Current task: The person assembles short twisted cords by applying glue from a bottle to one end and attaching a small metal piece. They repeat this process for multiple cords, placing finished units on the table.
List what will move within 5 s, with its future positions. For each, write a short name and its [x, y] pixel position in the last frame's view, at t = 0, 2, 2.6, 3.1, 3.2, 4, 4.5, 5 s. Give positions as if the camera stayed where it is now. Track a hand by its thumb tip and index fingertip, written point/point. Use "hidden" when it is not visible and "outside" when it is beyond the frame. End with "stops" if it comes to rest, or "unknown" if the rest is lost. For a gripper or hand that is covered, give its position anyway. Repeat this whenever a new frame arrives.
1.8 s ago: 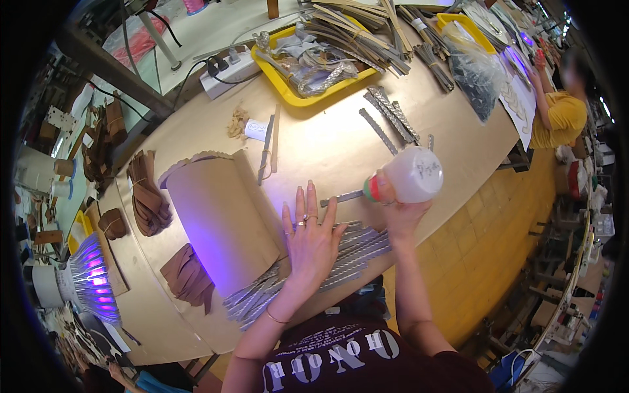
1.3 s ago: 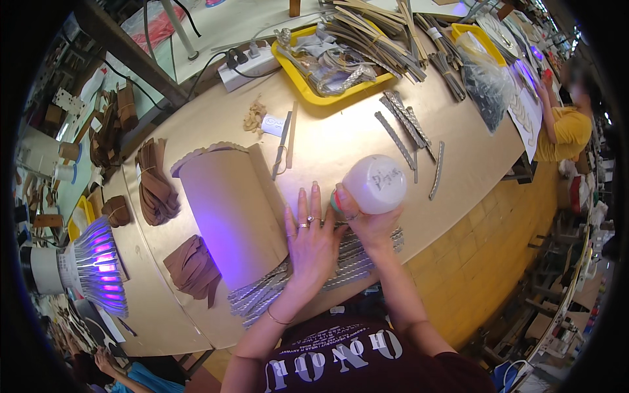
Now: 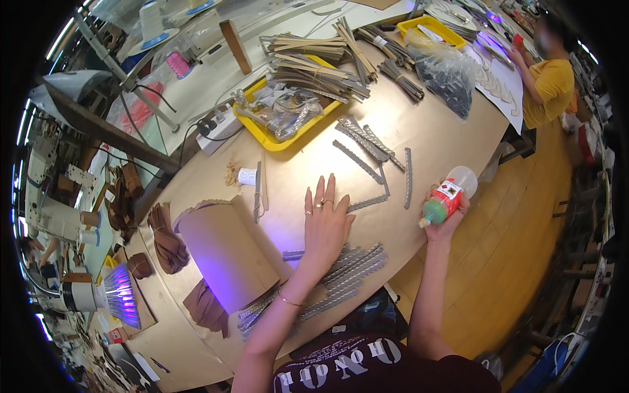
glue bottle with red label and green cap: [448, 196] [372, 191] [341, 182] [344, 184] [367, 188] [440, 188] [438, 189] [416, 184]
short silver twisted cord: [364, 204] [314, 212] [304, 209] [306, 209] [313, 210] [333, 210] [335, 213] [330, 209]
left hand: [352, 218]/[345, 204] [343, 232]/[326, 204] [312, 229]/[284, 199] [315, 230]/[285, 200] [314, 230]/[286, 199] [313, 232]/[309, 226] [313, 236]/[308, 232] [316, 235]/[310, 232]
right hand: [461, 189]/[444, 178] [343, 194]/[369, 182] [310, 189]/[343, 172] [314, 193]/[347, 173] [337, 192]/[365, 176] [448, 179]/[439, 172] [444, 178]/[436, 172] [406, 181]/[433, 165]

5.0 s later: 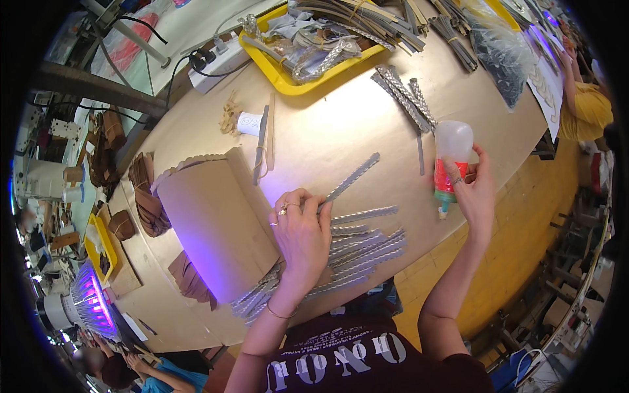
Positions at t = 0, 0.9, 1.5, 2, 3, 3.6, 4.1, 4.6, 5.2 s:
glue bottle with red label and green cap: [451, 165] [498, 178] [501, 189] [464, 177] [449, 177] [437, 180] [389, 176] [448, 179] [376, 165]
short silver twisted cord: [351, 178] [316, 149] stops
short silver twisted cord: hidden [390, 106] [343, 164] [347, 175] [364, 182] [363, 178] [355, 177] [378, 175] [354, 174]
left hand: [328, 206]/[321, 201] [396, 131]/[405, 115] [342, 174]/[334, 163] [363, 214]/[352, 180] [396, 224]/[386, 180] [355, 221]/[332, 181] [355, 219]/[332, 180] [354, 216]/[333, 180] [347, 219]/[320, 180]
right hand: [444, 161]/[472, 148] [509, 183]/[490, 160] [507, 196]/[494, 169] [443, 178]/[469, 162] [418, 171]/[440, 163] [403, 178]/[420, 167] [354, 178]/[365, 165] [416, 171]/[432, 163] [334, 172]/[356, 154]

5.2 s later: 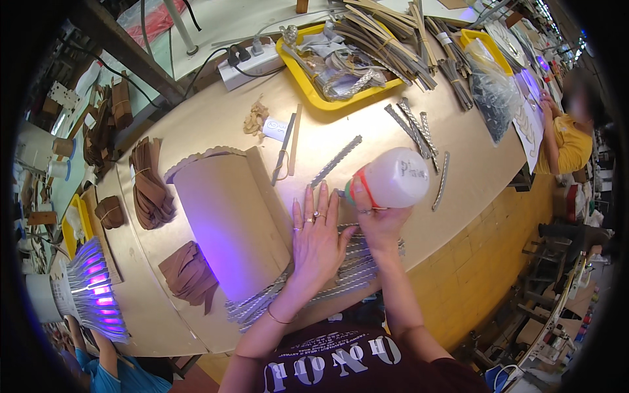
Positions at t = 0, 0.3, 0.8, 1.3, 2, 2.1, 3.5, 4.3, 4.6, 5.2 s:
glue bottle with red label and green cap: [389, 181] [388, 181] [479, 206] [469, 207] [465, 205] [465, 204] [458, 172] [410, 159] [418, 163] [368, 156]
short silver twisted cord: [341, 194] [342, 194] [358, 195] [311, 215] [305, 214] stops
short silver twisted cord: [402, 125] [402, 125] [402, 125] [402, 125] [406, 129] [406, 129] [368, 177] [356, 179] stops
left hand: [352, 229]/[331, 191] [352, 230]/[331, 193] [359, 213]/[354, 187] [343, 221]/[339, 208] [401, 151]/[410, 139] [403, 150]/[412, 140] [372, 209]/[365, 176] [376, 214]/[364, 178] [353, 211]/[334, 179] [339, 205]/[326, 179]
right hand: [352, 183]/[372, 170] [352, 186]/[389, 165] [486, 203]/[477, 192] [480, 211]/[469, 187] [478, 209]/[466, 185] [476, 208]/[465, 185] [438, 169]/[466, 161] [381, 161]/[428, 149] [388, 161]/[432, 150] [340, 168]/[366, 144]

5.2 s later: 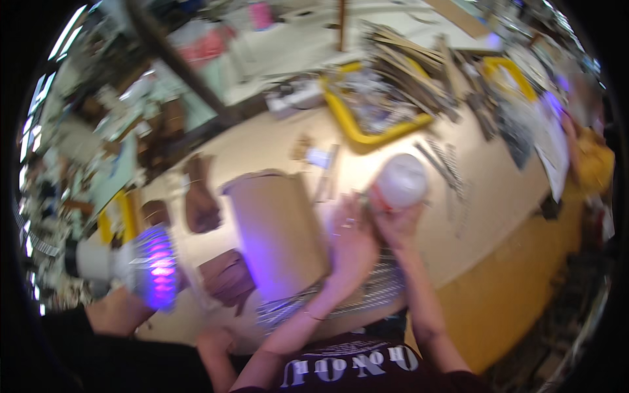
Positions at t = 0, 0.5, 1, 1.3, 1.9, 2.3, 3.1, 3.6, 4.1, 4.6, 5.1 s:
glue bottle with red label and green cap: [398, 185] [435, 184] [491, 209] [483, 220] [468, 194] [453, 188] [497, 212] stops
left hand: [371, 229]/[360, 204] [391, 228]/[368, 201] [388, 232]/[366, 206] [383, 234]/[364, 207] unknown
right hand: [373, 195]/[397, 174] [419, 185]/[449, 174] [495, 207]/[490, 199] [493, 220]/[482, 210] [448, 192]/[478, 185] [427, 186]/[466, 180] [499, 209]/[501, 201] [507, 211]/[499, 202] stops

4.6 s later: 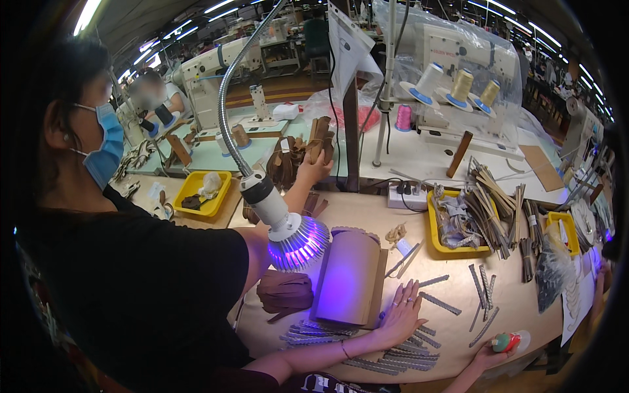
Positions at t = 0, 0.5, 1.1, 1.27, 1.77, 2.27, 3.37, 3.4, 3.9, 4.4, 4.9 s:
glue bottle with red label and green cap: [510, 343] [510, 343] [510, 343] [510, 342] [510, 343] [509, 345] [504, 346] [504, 346] [502, 344] [507, 339] [501, 319]
short silver twisted cord: [440, 304] [440, 304] [440, 304] [440, 304] [440, 304] [440, 304] [431, 325] stops
short silver twisted cord: [478, 286] [478, 286] [478, 286] [478, 286] [478, 286] [478, 286] [478, 286] [478, 286] [472, 293] [447, 307] [448, 301]
right hand: [515, 342]/[514, 333] [517, 341]/[513, 334] [517, 342]/[514, 334] [517, 342]/[514, 333] [517, 342]/[514, 334] [517, 346]/[514, 336] [513, 349]/[510, 334] [513, 348]/[510, 333] [512, 347]/[509, 333] [514, 340]/[509, 321] [507, 314]/[501, 307]

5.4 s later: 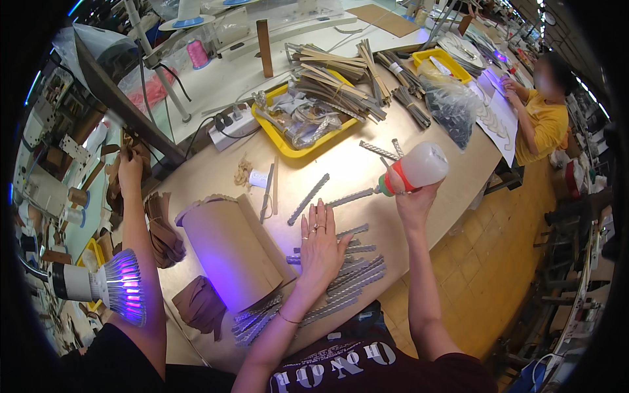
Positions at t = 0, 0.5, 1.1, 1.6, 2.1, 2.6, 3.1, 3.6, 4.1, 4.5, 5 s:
glue bottle with red label and green cap: [414, 170] [399, 171] [345, 185] [391, 177] [434, 171] [458, 185] [456, 184] [455, 185] [458, 176] hidden hidden
short silver twisted cord: [350, 198] [344, 201] hidden hidden [347, 200] [353, 194] [353, 194] [352, 194] [357, 190] [304, 207] [304, 207]
right hand: [391, 172]/[427, 156] [376, 173]/[417, 159] [322, 193]/[363, 165] [368, 180]/[411, 161] [425, 168]/[441, 165] [466, 182]/[454, 171] [465, 181]/[452, 171] [465, 183]/[452, 173] [470, 177]/[460, 169] [471, 169]/[462, 161] [474, 167]/[466, 159]

